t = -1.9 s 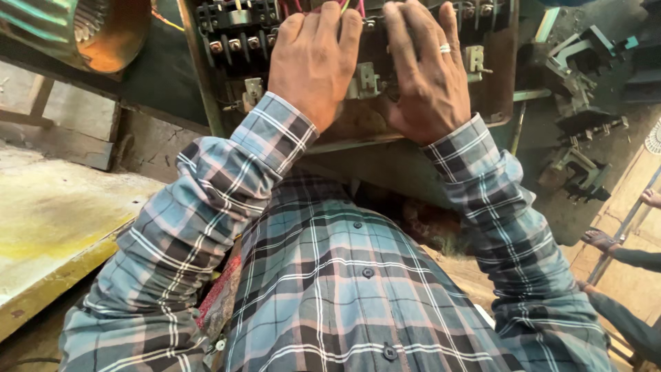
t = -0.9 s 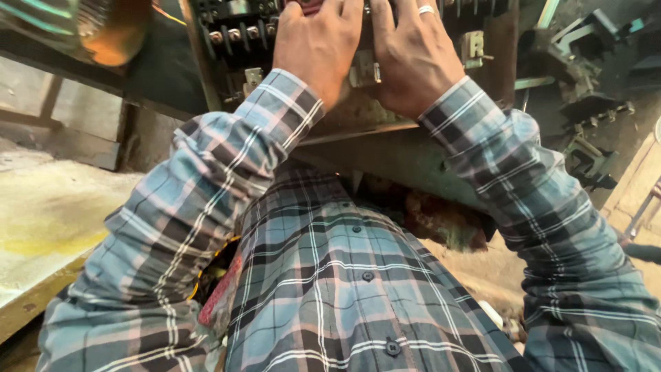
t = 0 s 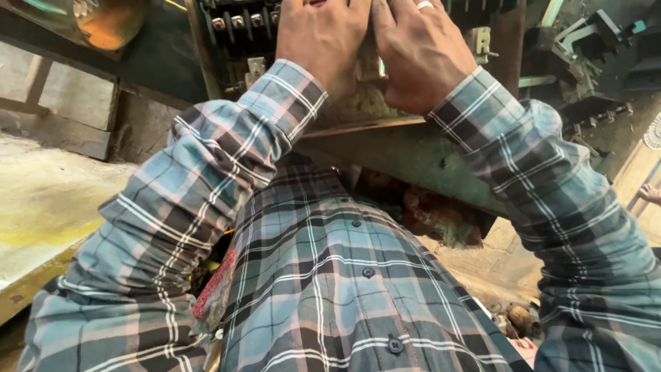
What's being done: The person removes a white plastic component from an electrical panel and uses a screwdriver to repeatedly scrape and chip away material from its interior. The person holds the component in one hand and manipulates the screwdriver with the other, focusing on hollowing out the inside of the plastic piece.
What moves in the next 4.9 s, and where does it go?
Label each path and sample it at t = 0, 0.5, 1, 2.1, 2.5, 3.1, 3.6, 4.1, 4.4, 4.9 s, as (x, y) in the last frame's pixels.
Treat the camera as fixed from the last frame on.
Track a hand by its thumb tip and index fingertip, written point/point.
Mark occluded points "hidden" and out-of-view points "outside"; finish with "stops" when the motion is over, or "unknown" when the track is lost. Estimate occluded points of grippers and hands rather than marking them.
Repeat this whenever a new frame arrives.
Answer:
right hand: (389, 67)/(380, 10) (388, 65)/(387, 28) (374, 64)/outside (477, 192)/(507, 175) (477, 220)/(499, 212) (464, 229)/(464, 228) (375, 197)/(386, 185) (347, 173)/(361, 170) (315, 134)/(383, 101) (311, 137)/(343, 111)

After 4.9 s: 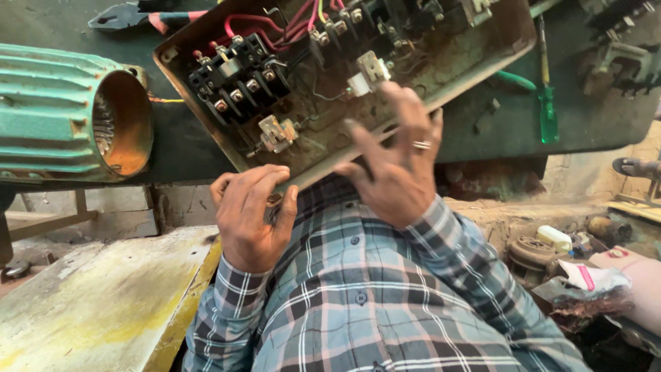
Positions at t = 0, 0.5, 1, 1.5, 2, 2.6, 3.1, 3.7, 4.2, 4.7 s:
white plastic coil bobbin: (368, 80) (368, 80) (368, 80) (368, 80) (368, 80) (368, 80) (368, 80) (368, 80) (364, 84) (385, 114)
left hand: (295, 187)/(283, 174) (301, 163)/(285, 146) (363, 105)/(345, 65) (324, 88)/(314, 34) (332, 49)/(326, 54) (333, 77)/(307, 60) (360, 158)/(325, 104) (347, 131)/(337, 91) (352, 141)/(342, 98) (355, 137)/(348, 104)
right hand: (339, 164)/(358, 123) (465, 131)/(494, 129) (405, 73)/(429, 24) (398, 75)/(368, 12) (373, 78)/(368, 40) unknown

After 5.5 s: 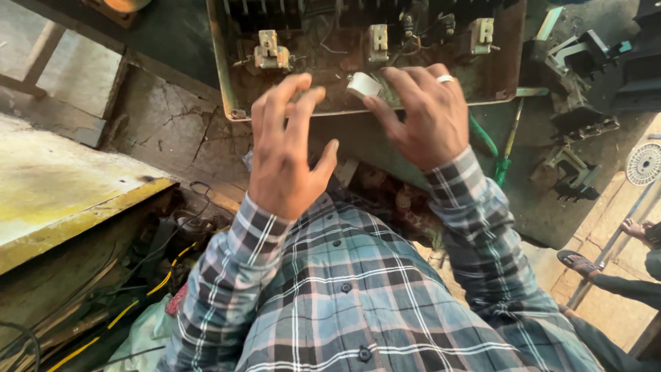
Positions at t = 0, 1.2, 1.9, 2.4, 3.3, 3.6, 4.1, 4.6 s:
white plastic coil bobbin: (365, 87) (334, 201) (314, 307) (322, 301) (424, 187) (432, 150) (415, 143) (395, 145)
green-handled screwdriver: (507, 151) (507, 151) (507, 151) (507, 151) (523, 163) (506, 211) (438, 229) (424, 230)
left hand: (333, 145)/(320, 89) (296, 210)/(344, 155) (309, 349)/(321, 276) (308, 333)/(329, 263) (401, 143)/(430, 181) (402, 123)/(442, 139) (383, 137)/(432, 125) (358, 140)/(414, 122)
right hand: (367, 101)/(385, 75) (363, 224)/(385, 193) (321, 322)/(329, 308) (337, 309)/(354, 303) (524, 190)/(539, 178) (507, 243)/(523, 225) (448, 267)/(476, 250) (439, 268)/(465, 252)

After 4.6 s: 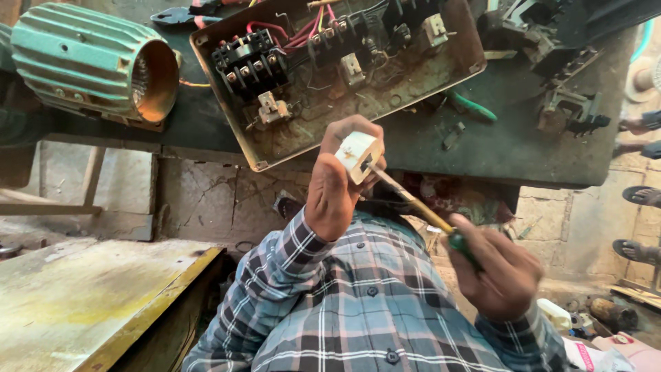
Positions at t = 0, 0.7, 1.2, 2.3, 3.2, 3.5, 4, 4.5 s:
white plastic coil bobbin: (359, 156) (359, 160) (359, 174) (360, 183) stops
green-handled screwdriver: (429, 215) (501, 249) (446, 224) (456, 237) (463, 244) (433, 220) (444, 231) hidden
left hand: (327, 164)/(372, 131) (328, 157)/(372, 143) (332, 140)/(373, 157) (329, 143)/(374, 168) (334, 148)/(374, 173) stops
right hand: (453, 245)/(468, 222) (480, 236)/(488, 221) (479, 232)/(482, 218) (470, 234)/(467, 217) (468, 243)/(461, 222) (475, 248)/(474, 230) (474, 245)/(476, 225) (483, 248)/(484, 232)

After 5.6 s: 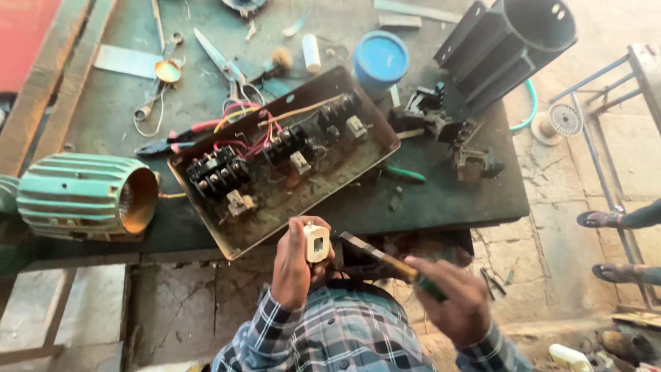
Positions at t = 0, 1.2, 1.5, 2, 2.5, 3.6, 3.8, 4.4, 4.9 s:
white plastic coil bobbin: (316, 243) (312, 225) (302, 224) (290, 217) (299, 219) (297, 232) (300, 233) (300, 236) (301, 241)
green-handled screwdriver: (395, 265) (399, 264) (394, 264) (387, 256) (356, 264) (386, 262) (399, 268) (360, 270) (362, 272)
left hand: (290, 220)/(324, 230) (292, 212)/(307, 215) (275, 210)/(305, 208) (260, 215)/(298, 193) (271, 214)/(304, 195) (280, 216)/(301, 216) (290, 220)/(302, 218) (292, 224)/(300, 223) (294, 224)/(303, 227)
right hand: (416, 281)/(411, 256) (402, 281)/(411, 257) (400, 284)/(411, 258) (403, 285)/(409, 256) (394, 299)/(394, 271) (402, 289)/(409, 260) (420, 292)/(427, 269) (403, 296)/(401, 272) (387, 308)/(379, 277)

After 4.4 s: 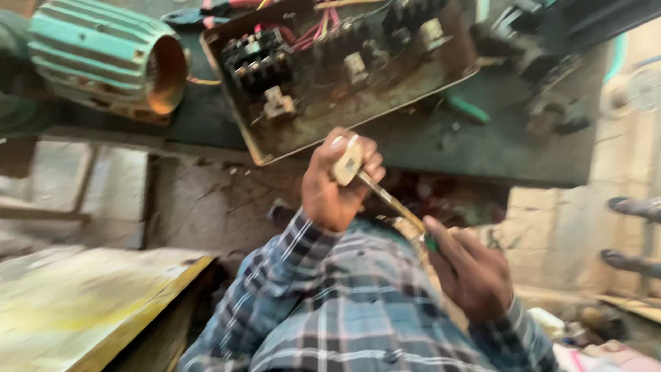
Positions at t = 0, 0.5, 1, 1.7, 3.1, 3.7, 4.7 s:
white plastic coil bobbin: (348, 162) (349, 168) (347, 164) (354, 169) (335, 201) (367, 173) (345, 170)
green-handled screwdriver: (407, 214) (405, 215) (450, 213) (461, 216) (412, 235) (418, 210) (412, 215)
left hand: (342, 146)/(350, 146) (344, 146)/(354, 152) (334, 138)/(361, 141) (350, 148)/(352, 132) (304, 128)/(354, 192) (360, 151)/(388, 151) (361, 167)/(367, 165)
right hand: (450, 253)/(459, 228) (424, 259)/(425, 226) (453, 243)/(471, 215) (464, 242)/(481, 216) (443, 266)/(434, 228) (444, 248)/(440, 219) (456, 255)/(435, 217)

